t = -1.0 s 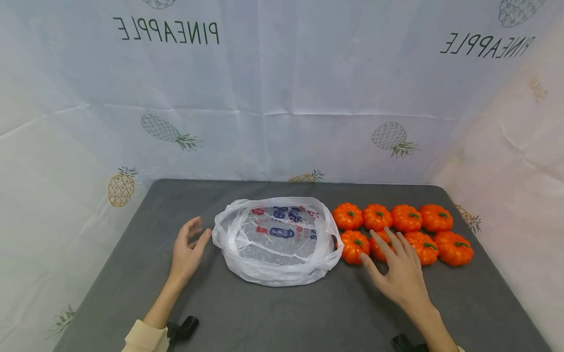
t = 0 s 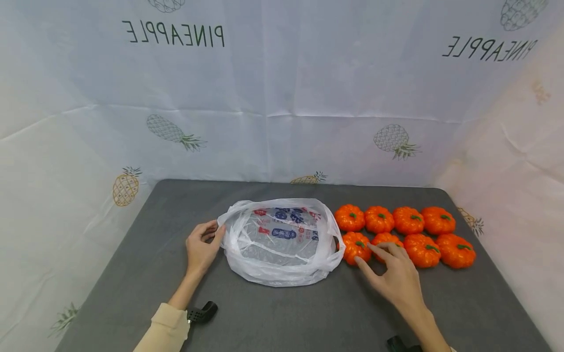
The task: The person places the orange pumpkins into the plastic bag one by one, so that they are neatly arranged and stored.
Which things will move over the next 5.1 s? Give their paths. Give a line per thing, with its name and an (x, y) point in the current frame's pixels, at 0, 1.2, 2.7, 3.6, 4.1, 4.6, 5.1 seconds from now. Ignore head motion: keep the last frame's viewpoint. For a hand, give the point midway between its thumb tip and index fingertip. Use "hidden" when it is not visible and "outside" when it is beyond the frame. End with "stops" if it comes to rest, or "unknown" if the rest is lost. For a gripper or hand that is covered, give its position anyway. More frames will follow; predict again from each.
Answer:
small orange pumpkin: (355, 248) (355, 248) (338, 233) (288, 229) (273, 230) (269, 233) (268, 233)
right hand: (364, 257) (363, 253) (350, 228) (290, 221) (275, 222) (267, 227) (267, 233)

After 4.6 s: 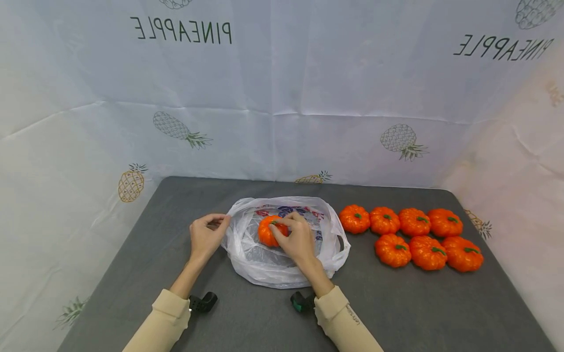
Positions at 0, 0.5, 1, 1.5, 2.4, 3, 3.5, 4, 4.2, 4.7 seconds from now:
small orange pumpkin: (273, 232) (272, 232) (267, 221) (255, 220) stops
right hand: (271, 226) (271, 232) (263, 222) (252, 218) (254, 224) (254, 223) (256, 223) (265, 227) (275, 231) (318, 234)

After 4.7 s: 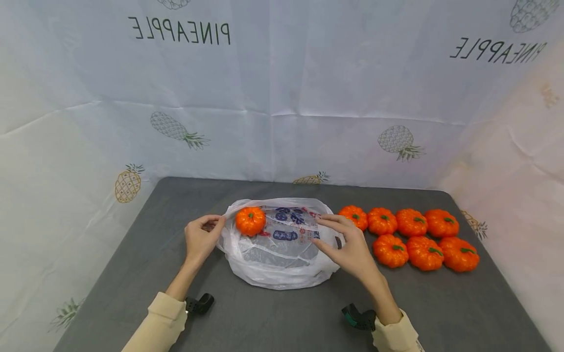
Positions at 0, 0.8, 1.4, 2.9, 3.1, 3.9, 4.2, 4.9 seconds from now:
small orange pumpkin: (390, 251) (390, 251) (390, 250) (380, 253) (380, 253) (374, 243) (360, 237) (330, 230)
right hand: (316, 234) (373, 246) (385, 249) (381, 252) (381, 253) (374, 241) (361, 236) (328, 230)

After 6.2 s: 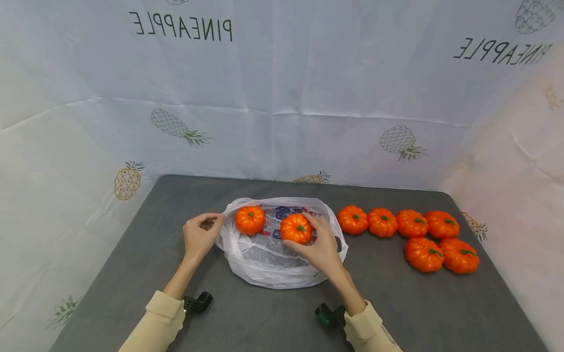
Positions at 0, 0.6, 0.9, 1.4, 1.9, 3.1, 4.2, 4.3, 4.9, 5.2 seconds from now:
small orange pumpkin: (296, 230) (289, 226) (283, 221) stops
right hand: (292, 229) (284, 224) (279, 219) (276, 216) (276, 216) (279, 221) (279, 218) (279, 218) (294, 213) (304, 214)

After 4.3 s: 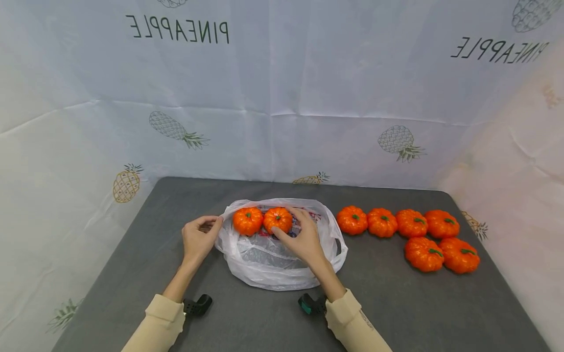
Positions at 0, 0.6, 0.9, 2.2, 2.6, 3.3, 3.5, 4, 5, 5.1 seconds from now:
small orange pumpkin: (424, 254) (424, 254) (424, 254) (424, 254) (424, 254) (424, 254) (424, 252) (418, 254) (396, 259) (396, 259)
right hand: (278, 219) (293, 214) (302, 215) (353, 219) (386, 227) (421, 239) (423, 242) (416, 247) (397, 259) (397, 260)

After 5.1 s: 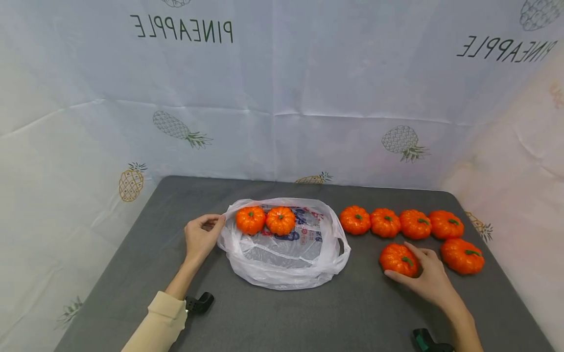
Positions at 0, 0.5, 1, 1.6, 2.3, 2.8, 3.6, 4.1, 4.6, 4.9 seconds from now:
small orange pumpkin: (399, 260) (397, 262) (396, 262) (388, 253) (351, 234) (321, 224) (304, 220) (310, 220) stops
right hand: (401, 261) (400, 264) (399, 264) (391, 253) (355, 233) (322, 225) (303, 220) (309, 219) stops

